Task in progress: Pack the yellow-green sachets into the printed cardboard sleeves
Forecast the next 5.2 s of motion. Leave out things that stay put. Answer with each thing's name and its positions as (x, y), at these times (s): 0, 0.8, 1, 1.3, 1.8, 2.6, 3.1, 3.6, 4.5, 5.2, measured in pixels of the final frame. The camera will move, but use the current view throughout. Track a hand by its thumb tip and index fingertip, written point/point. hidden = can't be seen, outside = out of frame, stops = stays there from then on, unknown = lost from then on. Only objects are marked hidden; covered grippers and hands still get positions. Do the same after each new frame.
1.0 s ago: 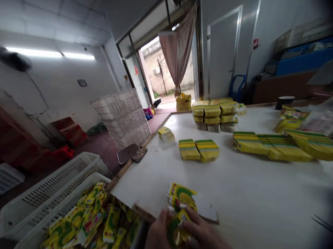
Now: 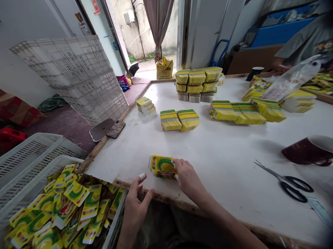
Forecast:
yellow-green printed cardboard sleeve: (163, 165) (158, 186) (156, 193) (163, 190) (172, 200) (164, 195) (164, 193) (143, 195) (96, 199) (96, 199)
yellow-green printed cardboard sleeve: hidden (162, 164) (162, 164) (162, 164) (162, 164) (162, 164) (162, 164) (164, 164) (141, 193) (180, 160)
left hand: (150, 187)/(143, 176) (148, 190)/(152, 183) (135, 194)/(144, 180) (172, 211)/(161, 181) (173, 212)/(168, 188) (167, 204)/(158, 181) (168, 202)/(157, 179) (97, 197)/(118, 183) (127, 197)/(144, 179) (158, 166)/(133, 164)
right hand: (184, 175)/(173, 165) (165, 194)/(165, 192) (175, 187)/(172, 191) (175, 196)/(168, 184) (170, 197)/(160, 180) (176, 200)/(168, 197) (169, 197)/(165, 180) (182, 174)/(172, 166) (155, 226)/(153, 195) (187, 174)/(189, 164)

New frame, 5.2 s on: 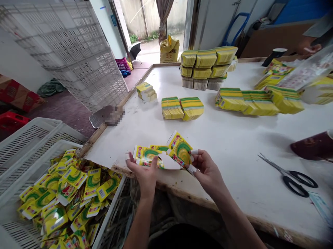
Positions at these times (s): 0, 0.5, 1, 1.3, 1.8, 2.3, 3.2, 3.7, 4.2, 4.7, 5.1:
yellow-green printed cardboard sleeve: (180, 150) (159, 172) (159, 177) (155, 178) (167, 186) (168, 188) (158, 183) (159, 185) (119, 182) (74, 178) (74, 178)
yellow-green printed cardboard sleeve: (148, 156) (152, 157) (152, 157) (152, 157) (152, 157) (152, 157) (152, 157) (152, 157) (153, 160) (155, 165) (134, 182)
left hand: (156, 154)/(131, 151) (151, 184)/(150, 160) (160, 184)/(157, 171) (136, 181)/(148, 170) (173, 196)/(161, 171) (171, 197)/(163, 173) (162, 191)/(152, 167) (162, 195)/(154, 172) (122, 173)/(91, 168) (134, 180)/(133, 179) (125, 176)/(131, 163)
right hand: (186, 164)/(189, 154) (177, 181)/(173, 171) (163, 192)/(167, 181) (176, 180)/(172, 181) (176, 181)/(178, 158) (164, 195)/(158, 169) (167, 189)/(158, 186) (168, 195)/(159, 184) (179, 177)/(179, 162) (177, 177)/(180, 166) (172, 186)/(171, 174)

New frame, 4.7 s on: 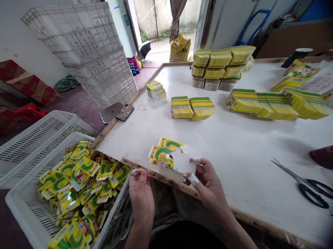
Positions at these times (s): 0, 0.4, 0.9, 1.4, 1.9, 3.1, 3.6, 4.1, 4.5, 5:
yellow-green printed cardboard sleeve: (165, 158) (144, 173) (151, 176) (152, 179) (161, 171) (179, 180) (174, 180) (173, 178) (173, 175) (100, 169)
left hand: (145, 172)/(142, 171) (136, 167)/(141, 156) (142, 177)/(150, 160) (144, 182)/(149, 162) (155, 179)/(159, 166) (180, 191)/(171, 167) (175, 184)/(173, 168) (171, 188)/(167, 171) (174, 183)/(165, 165) (128, 166)/(106, 160)
right hand: (187, 172)/(189, 162) (180, 181)/(180, 169) (166, 189)/(167, 179) (165, 193)/(167, 176) (168, 184)/(167, 177) (187, 170)/(169, 166) (175, 185)/(168, 162) (183, 183)/(174, 177) (178, 182)/(177, 161) (194, 140)/(194, 133)

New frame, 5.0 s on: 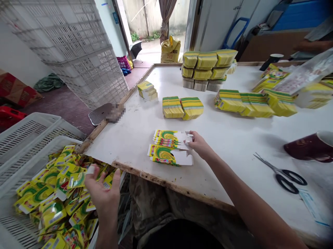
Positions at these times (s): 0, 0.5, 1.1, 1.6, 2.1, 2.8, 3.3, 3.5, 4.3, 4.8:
yellow-green printed cardboard sleeve: hidden (165, 148) (163, 150) (161, 150) (137, 177) (162, 177) (169, 181) (167, 180) (160, 177) (89, 160)
small bunch of flat yellow-green sleeves: (169, 139) (166, 154) hidden hidden hidden hidden hidden hidden hidden hidden
left hand: (119, 169)/(95, 165) (154, 172)/(143, 155) (157, 176)/(154, 164) (161, 181)/(158, 174) (123, 182)/(141, 171) (169, 191)/(159, 165) (173, 189)/(161, 169) (168, 187)/(161, 168) (161, 184)/(156, 171) (98, 168)/(106, 169)
right hand: (185, 140)/(185, 132) (189, 159)/(185, 148) (179, 159)/(173, 150) (177, 161)/(174, 149) (152, 202)/(149, 183) (168, 184)/(158, 178) (165, 172)/(160, 162) (164, 174)/(158, 163) (175, 184)/(161, 181) (181, 162)/(173, 152)

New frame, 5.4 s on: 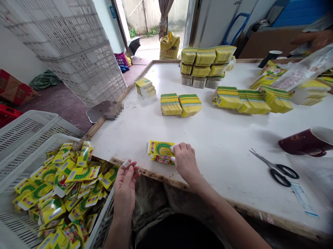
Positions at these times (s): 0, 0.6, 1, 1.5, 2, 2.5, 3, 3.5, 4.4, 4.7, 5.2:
yellow-green printed cardboard sleeve: (161, 148) (142, 174) (146, 169) (152, 178) (165, 175) (168, 177) (165, 177) (163, 172) (158, 181) (159, 178) (45, 179)
left hand: (133, 166)/(130, 161) (128, 177)/(141, 160) (130, 178)/(144, 164) (157, 190)/(144, 153) (167, 185)/(156, 162) (170, 190)/(165, 169) (165, 191)/(160, 166) (161, 182)/(158, 165) (164, 191)/(158, 173) (159, 189)/(156, 171) (74, 173)/(91, 165)
right hand: (177, 155)/(174, 152) (164, 181)/(166, 179) (155, 185)/(161, 178) (168, 177)/(162, 182) (169, 170)/(160, 157) (164, 166)/(159, 161) (165, 170)/(155, 165) (165, 175)/(164, 152) (166, 190)/(163, 185) (164, 188)/(160, 176) (175, 163)/(172, 157)

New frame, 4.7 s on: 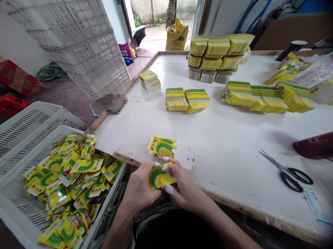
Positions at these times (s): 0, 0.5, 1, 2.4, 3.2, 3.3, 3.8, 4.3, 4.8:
yellow-green printed cardboard sleeve: (162, 176) (46, 173) stops
yellow-green printed cardboard sleeve: (162, 148) (163, 150) (163, 151) (143, 173) (159, 175) (161, 176) (159, 178) (159, 172) (161, 175)
left hand: (161, 186)/(159, 168) (76, 166)/(93, 159) (131, 161)/(133, 157) (135, 176)/(144, 169) (166, 190)/(158, 162) (168, 187)/(158, 160) (169, 182)/(161, 164) (159, 181)/(155, 163) (160, 184)/(157, 165)
right hand: (166, 186)/(162, 173) (178, 161)/(176, 155) (177, 163)/(175, 157) (156, 186)/(153, 185) (171, 175)/(161, 165) (172, 170)/(175, 145) (161, 183)/(154, 162) (173, 175)/(162, 173) (172, 180)/(165, 177)

